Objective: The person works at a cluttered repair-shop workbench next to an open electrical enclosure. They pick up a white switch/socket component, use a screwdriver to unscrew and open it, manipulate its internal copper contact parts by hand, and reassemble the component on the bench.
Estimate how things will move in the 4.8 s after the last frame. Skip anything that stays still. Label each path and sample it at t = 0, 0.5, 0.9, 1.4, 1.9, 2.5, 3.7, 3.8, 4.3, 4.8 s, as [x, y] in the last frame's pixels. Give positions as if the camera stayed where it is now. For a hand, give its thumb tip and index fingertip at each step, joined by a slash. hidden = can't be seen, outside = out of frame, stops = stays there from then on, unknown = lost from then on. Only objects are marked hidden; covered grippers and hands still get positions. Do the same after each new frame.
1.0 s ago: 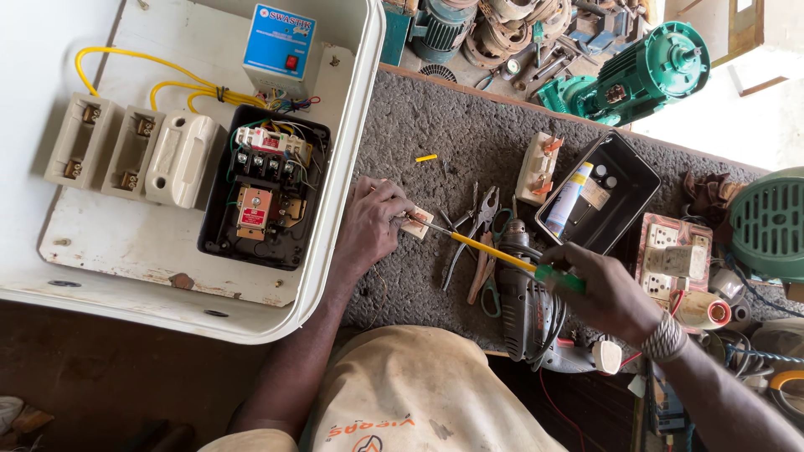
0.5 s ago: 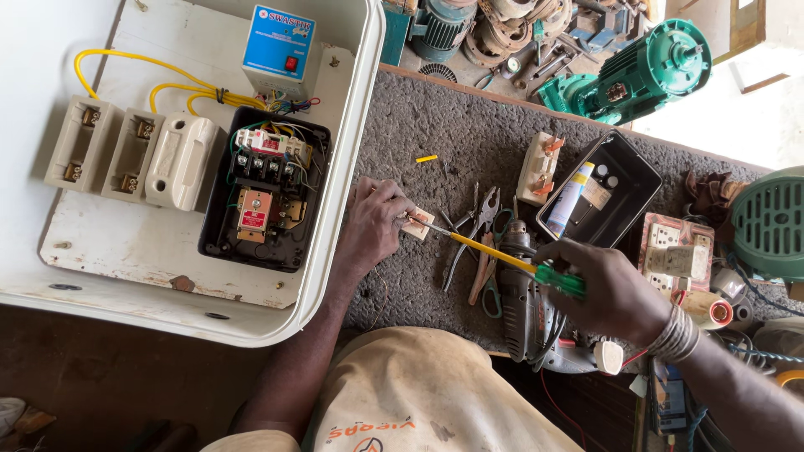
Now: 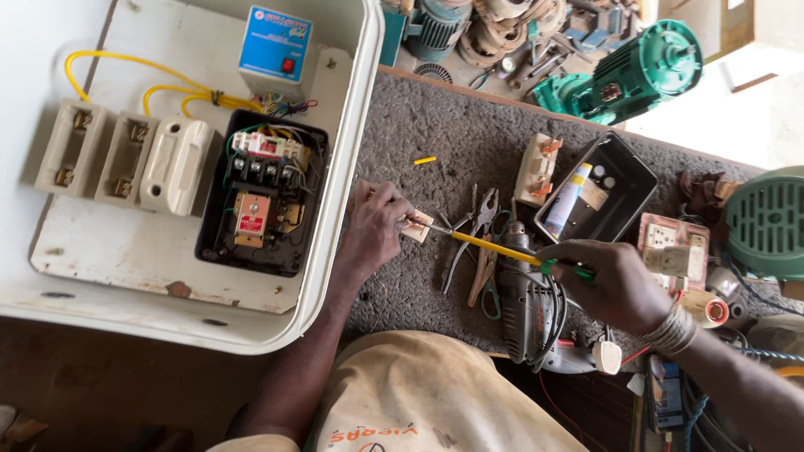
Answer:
yellow screwdriver with green handle: [505, 252] [496, 250] [496, 246] [513, 257] [473, 216] [470, 226] stops
white ceramic fuse carrier with copper contacts: [412, 223] [412, 224] [415, 228] [411, 218] [393, 202] [404, 240] [412, 235] stops
left hand: [394, 220]/[408, 215] [392, 217]/[409, 213] [399, 224]/[410, 219] [407, 215]/[416, 196] [425, 232]/[355, 183] [413, 278]/[400, 192] [415, 275]/[400, 195] [414, 275]/[405, 193] [426, 243]/[410, 199] [417, 237]/[411, 193]
right hand: [558, 274]/[543, 257] [556, 281]/[529, 263] [566, 282]/[531, 260] [568, 274]/[550, 255] [452, 279]/[459, 235] [407, 218]/[398, 207] [449, 111]/[475, 64] [448, 87]/[475, 42] [438, 221]/[440, 207] [429, 198]/[434, 188]

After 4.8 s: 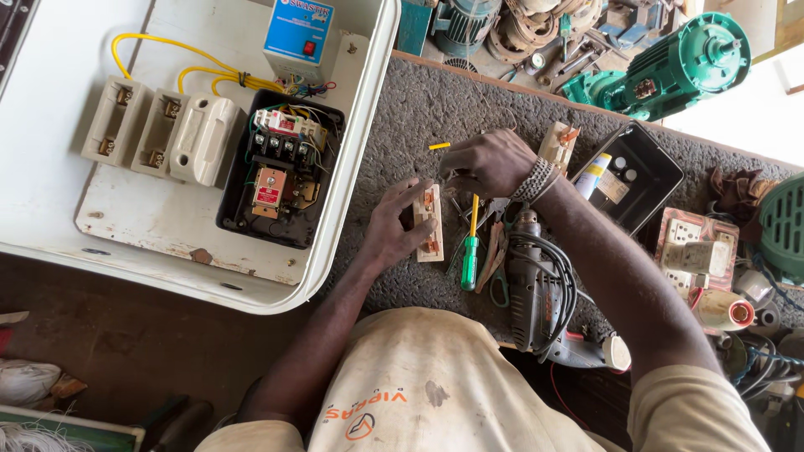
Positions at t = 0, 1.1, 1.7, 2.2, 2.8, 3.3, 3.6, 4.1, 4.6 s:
thin copper wire: hidden [483, 147] [481, 152] [488, 153] [509, 137] [499, 151] [493, 129] [501, 127] [503, 127]
left hand: [432, 225]/[428, 182] [421, 226]/[420, 210] [421, 227]/[420, 212] [422, 226]/[420, 213] [435, 228]/[416, 192] [429, 219]/[418, 193] [428, 214]/[419, 196] [425, 217]/[422, 208] [434, 230]/[421, 216]
right hand: [446, 187]/[451, 178] [463, 251]/[457, 230] [459, 249]/[442, 207] [455, 246]/[438, 207] [453, 213]/[447, 185] [451, 207]/[454, 202] [450, 223]/[446, 214] [448, 218]/[440, 210] [449, 228]/[443, 218]

